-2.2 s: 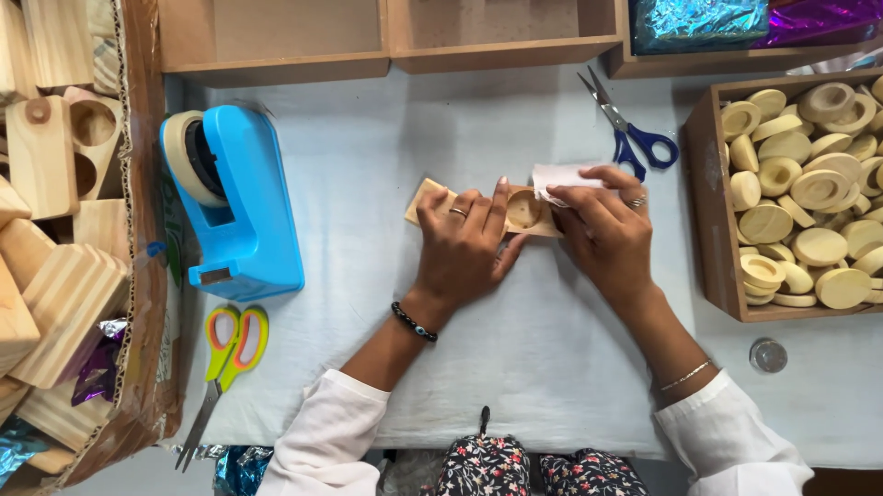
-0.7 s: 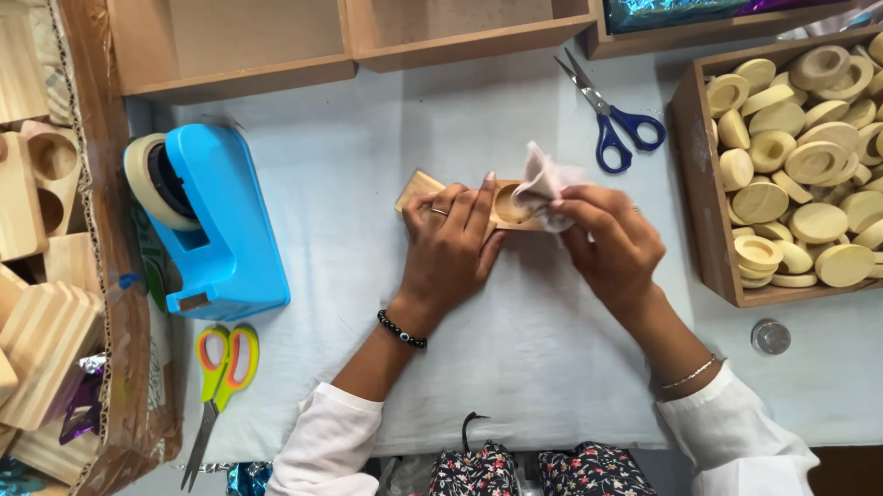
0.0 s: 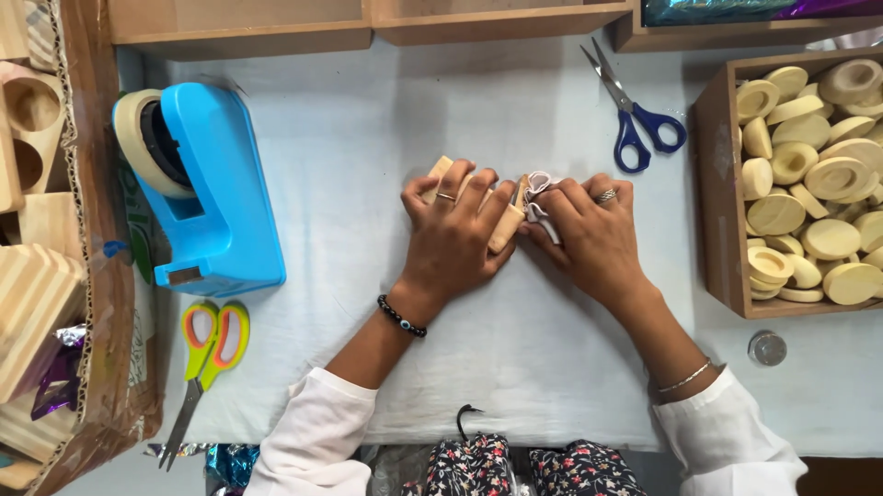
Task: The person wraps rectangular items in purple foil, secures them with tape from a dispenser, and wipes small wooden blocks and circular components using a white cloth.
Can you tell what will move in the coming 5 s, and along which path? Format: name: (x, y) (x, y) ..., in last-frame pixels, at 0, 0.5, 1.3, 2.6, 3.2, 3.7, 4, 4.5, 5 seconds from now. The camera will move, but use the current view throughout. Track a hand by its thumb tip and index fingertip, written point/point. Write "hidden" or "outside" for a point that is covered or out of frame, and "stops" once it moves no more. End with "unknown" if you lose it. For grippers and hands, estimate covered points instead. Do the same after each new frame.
wooden two-hole box with swivel lid: (502, 225) (522, 183) (553, 165) (519, 174) (518, 170) (510, 168) (507, 162) (510, 162) (520, 168)
white wiping cloth: (537, 190) (596, 176) (494, 263) (590, 146) (602, 140) (573, 139) (588, 141) (606, 133) (636, 125)
left hand: (513, 226)/(504, 182) (462, 204)/(481, 167) (497, 216)/(506, 203) (461, 172)/(435, 160) stops
right hand: (524, 225)/(542, 202) (581, 198)/(604, 190) (517, 261)/(488, 248) (585, 198)/(587, 139) (583, 175)/(617, 115) (567, 184)/(587, 126) (531, 218)/(564, 142) (519, 232)/(541, 154) (567, 191)/(589, 127)

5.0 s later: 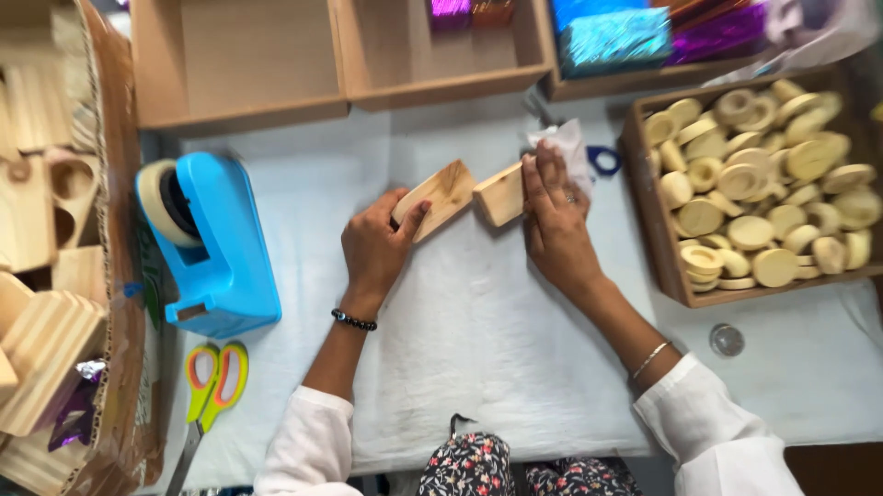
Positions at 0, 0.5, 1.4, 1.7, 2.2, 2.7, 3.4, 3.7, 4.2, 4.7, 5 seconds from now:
wooden two-hole box with swivel lid: (477, 194) (482, 221) (490, 250) (461, 207) (460, 226) (452, 280) (458, 268) (462, 268) (474, 229) (502, 246) (506, 250)
white wiping cloth: (566, 149) (570, 202) (539, 224) (536, 211) (531, 190) (525, 183) (506, 207) (516, 209) (581, 186) (538, 170) (574, 174)
left hand: (429, 201)/(410, 197) (418, 220)/(403, 204) (437, 219)/(427, 185) (450, 146)/(458, 128) (465, 201)/(482, 198) (487, 236)/(492, 236) (490, 235)/(496, 241) (490, 241)/(499, 246) (473, 212)/(503, 206) (505, 219)/(528, 225) (521, 232)/(533, 247)
right hand: (521, 210)/(529, 155) (566, 224)/(557, 187) (554, 233)/(556, 221) (493, 230)/(488, 223) (548, 191)/(552, 179) (476, 247)/(464, 190) (480, 241)/(505, 206) (493, 248)/(509, 212) (611, 147)/(588, 161) (545, 176)/(516, 165) (537, 178)/(529, 190)

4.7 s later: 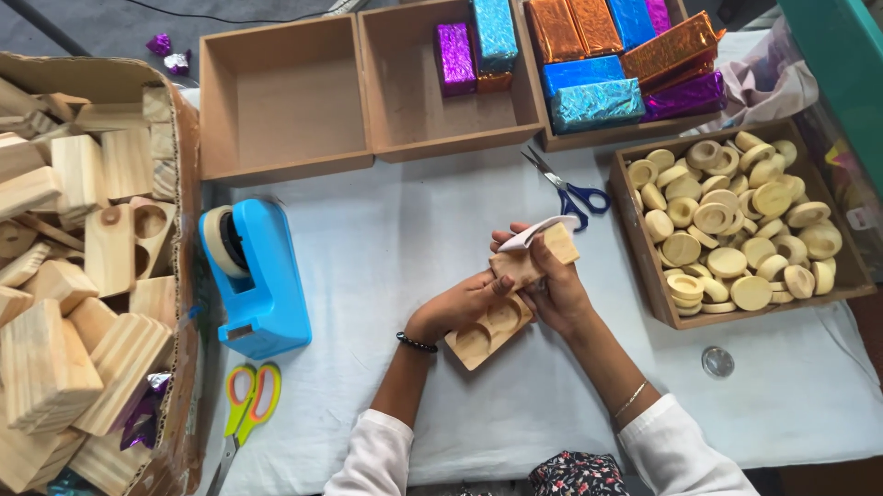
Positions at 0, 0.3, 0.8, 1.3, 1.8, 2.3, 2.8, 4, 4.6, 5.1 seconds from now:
wooden two-hole box with swivel lid: (505, 303) (510, 307) (448, 237) (446, 237) (417, 241) (454, 242) (451, 234) (447, 259) (449, 259) (460, 259)
white wiping cloth: (535, 233) (569, 235) (469, 283) (487, 272) (468, 278) (485, 286) (473, 294) (480, 321) (474, 327) (483, 303)
left hand: (507, 279)/(529, 282) (523, 291)/(535, 303) (449, 243)/(474, 240) (454, 258)/(469, 239) (417, 259)/(440, 240) (454, 249)/(440, 220) (443, 244)/(457, 231) (435, 268)/(455, 249) (432, 265)/(457, 245) (473, 302)/(469, 254)
right hand: (541, 239)/(515, 228) (535, 240)/(528, 250) (478, 301)/(471, 251) (479, 283)/(477, 272) (482, 296)/(467, 285) (498, 292)/(494, 276) (488, 312)/(464, 291) (486, 331)/(480, 317) (488, 343)/(479, 332) (491, 306)/(482, 301)

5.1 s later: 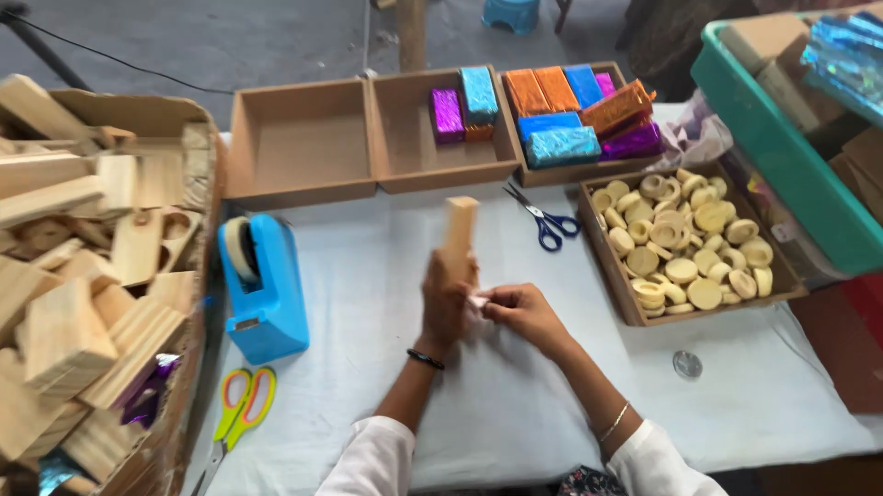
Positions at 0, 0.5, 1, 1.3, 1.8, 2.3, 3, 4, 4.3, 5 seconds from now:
wooden two-hole box with swivel lid: (459, 251) (463, 244) (491, 256) (440, 249) (466, 252) (472, 254) (477, 257) (502, 285) (468, 275) (479, 335)
white wiping cloth: (477, 303) (477, 293) (505, 281) (521, 274) (479, 324) (473, 323) (477, 311) (507, 310) (527, 273) (505, 280)
left hand: (472, 283)/(466, 251) (459, 256)/(470, 243) (480, 273)/(478, 243) (408, 252)/(450, 235) (437, 270)/(463, 249) (437, 267)/(454, 244) (449, 276)/(463, 247) (509, 293)/(493, 269) (460, 264)/(470, 255) (489, 285)/(499, 303)
right hand: (485, 305)/(476, 303) (487, 314)/(477, 301) (488, 299)/(486, 301) (541, 279)/(532, 276) (486, 309)/(486, 298) (479, 320)/(477, 309) (480, 314)/(473, 306) (507, 288)/(503, 287) (534, 269)/(521, 266) (496, 295)/(493, 260)

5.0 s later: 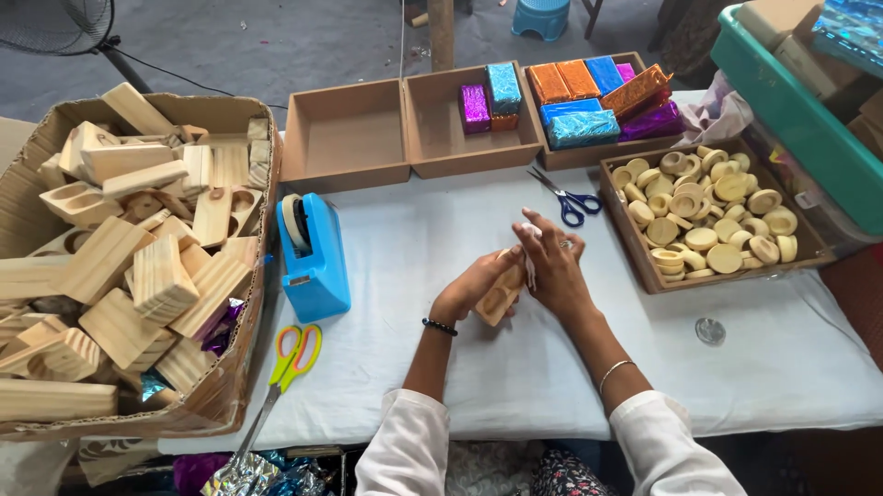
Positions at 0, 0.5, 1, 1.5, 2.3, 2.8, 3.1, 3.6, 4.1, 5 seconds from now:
wooden two-hole box with swivel lid: (502, 292) (495, 289) (475, 245) (539, 268) (510, 278) (482, 241) (513, 241) (525, 248) (503, 255) (512, 244)
white wiping cloth: (528, 242) (519, 254) (513, 230) (557, 214) (555, 257) (583, 229) (582, 230) (565, 229) (523, 243) (555, 230)
left hand: (513, 243)/(523, 266) (507, 244)/(522, 277) (456, 215)/(483, 229) (509, 233)/(539, 250) (502, 255)/(508, 285) (477, 230)/(484, 240) (515, 272)/(515, 235) (515, 272)/(516, 235) (515, 273)/(493, 227) (508, 266)/(485, 228)
right hand: (520, 260)/(517, 220) (520, 255)/(503, 221) (537, 249)/(514, 210) (553, 235)/(537, 210) (561, 233)/(551, 209) (592, 212)/(592, 187) (598, 211)/(594, 186) (547, 227)/(548, 209) (530, 246)/(525, 221) (550, 230)/(550, 214)

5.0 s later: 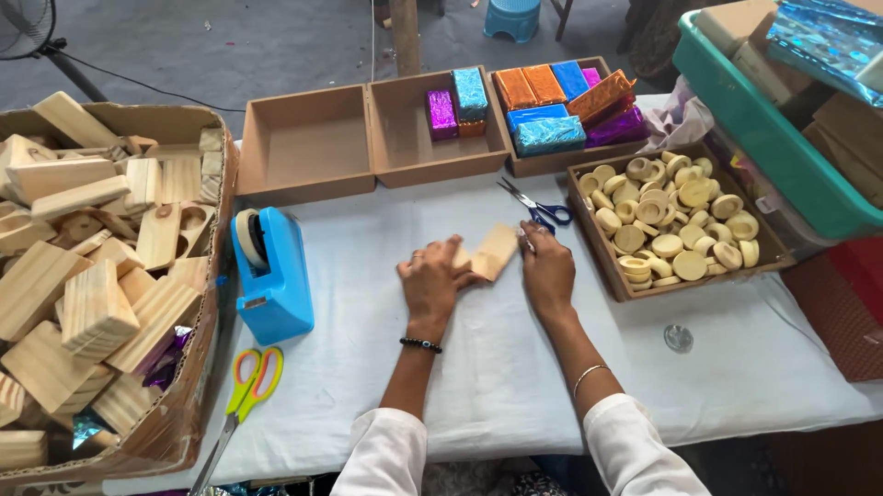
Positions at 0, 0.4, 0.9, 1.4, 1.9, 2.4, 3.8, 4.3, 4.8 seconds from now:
wooden two-hole box with swivel lid: (483, 256) (425, 232) (417, 236) stops
small round wooden lid: hidden hidden hidden hidden hidden hidden hidden (676, 174) (470, 279)
left hand: (481, 278)/(456, 240) (428, 240)/(426, 238) (428, 232)/(385, 185) (656, 176)/(669, 155) (661, 159)/(666, 151) (695, 162)/(692, 154) (668, 161)/(671, 158) (669, 170)/(662, 172) (468, 273)/(467, 269)
right hand: (521, 240)/(520, 224) (508, 255)/(505, 253) (499, 279)/(497, 259) (494, 281)/(499, 275) (488, 292)/(494, 281) (485, 306)/(491, 291) (492, 269)/(497, 246) (488, 266)/(490, 250) (506, 233)/(508, 225)

